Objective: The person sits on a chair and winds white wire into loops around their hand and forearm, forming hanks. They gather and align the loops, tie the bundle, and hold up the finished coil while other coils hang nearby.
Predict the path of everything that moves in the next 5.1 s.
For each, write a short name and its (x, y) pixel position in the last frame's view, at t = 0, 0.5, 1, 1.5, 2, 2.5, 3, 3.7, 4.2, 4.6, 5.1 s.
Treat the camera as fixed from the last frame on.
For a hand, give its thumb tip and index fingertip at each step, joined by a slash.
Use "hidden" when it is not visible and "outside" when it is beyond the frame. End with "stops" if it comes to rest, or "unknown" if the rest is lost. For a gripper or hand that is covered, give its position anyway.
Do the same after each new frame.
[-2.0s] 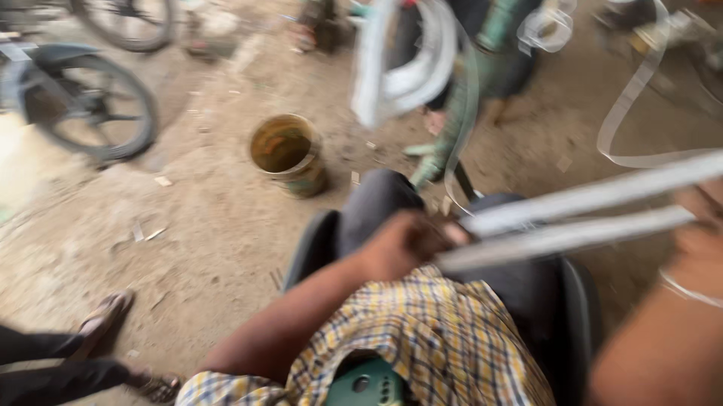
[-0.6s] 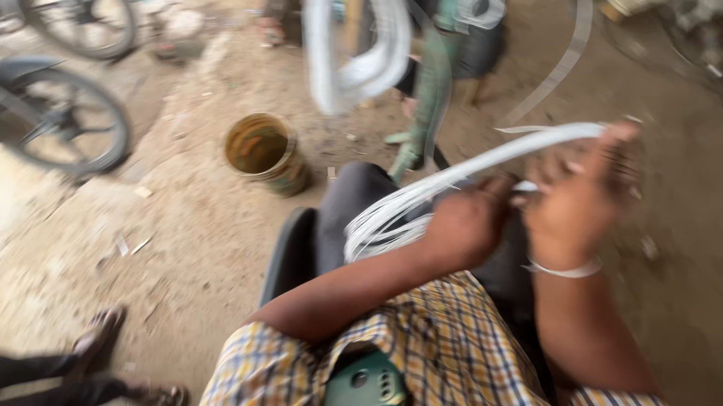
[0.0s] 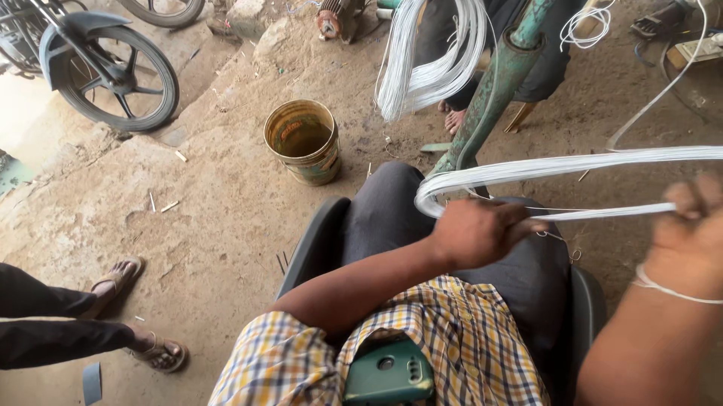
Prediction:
hank of looped white wire: (571, 166) (596, 193) (568, 200) (604, 211) (629, 222) (627, 220) (629, 221) (629, 226) (617, 228) stops
left hand: (541, 235)/(525, 227) (526, 283)/(530, 243) (584, 214)/(572, 162) (485, 233)/(480, 230) (520, 116)/(550, 57) (551, 29)/outside outside outside outside outside outside
right hand: outside outside (624, 206)/(599, 212) outside/(721, 224) outside outside outside outside outside outside outside

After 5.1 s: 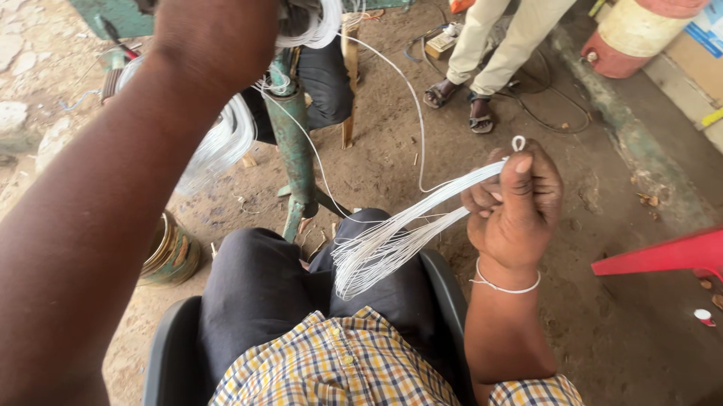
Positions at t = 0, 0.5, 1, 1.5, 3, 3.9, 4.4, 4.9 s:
hank of looped white wire: (416, 214) (414, 213) (411, 217) (408, 236) (391, 185) (389, 223) stops
left hand: (250, 22)/(253, 15) (268, 20)/(268, 13) (270, 20)/(278, 15) (346, 190)/(355, 177) (375, 175)/(377, 164) (331, 18)/(333, 13) (287, 20)/(295, 2) (276, 20)/(281, 4)
right hand: (527, 160)/(506, 183) (520, 159)/(499, 187) (517, 164)/(494, 186) (477, 196)/(458, 192) (437, 155)/(430, 172) (443, 193)/(429, 186) stops

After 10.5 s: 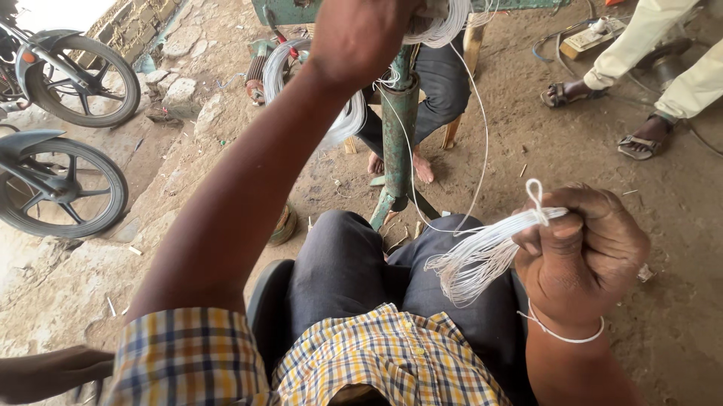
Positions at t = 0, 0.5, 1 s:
hank of looped white wire: (488, 244) (494, 235) (523, 218)
right hand: (559, 217)/(541, 204) (569, 206)/(553, 202) (590, 191)/(577, 214)

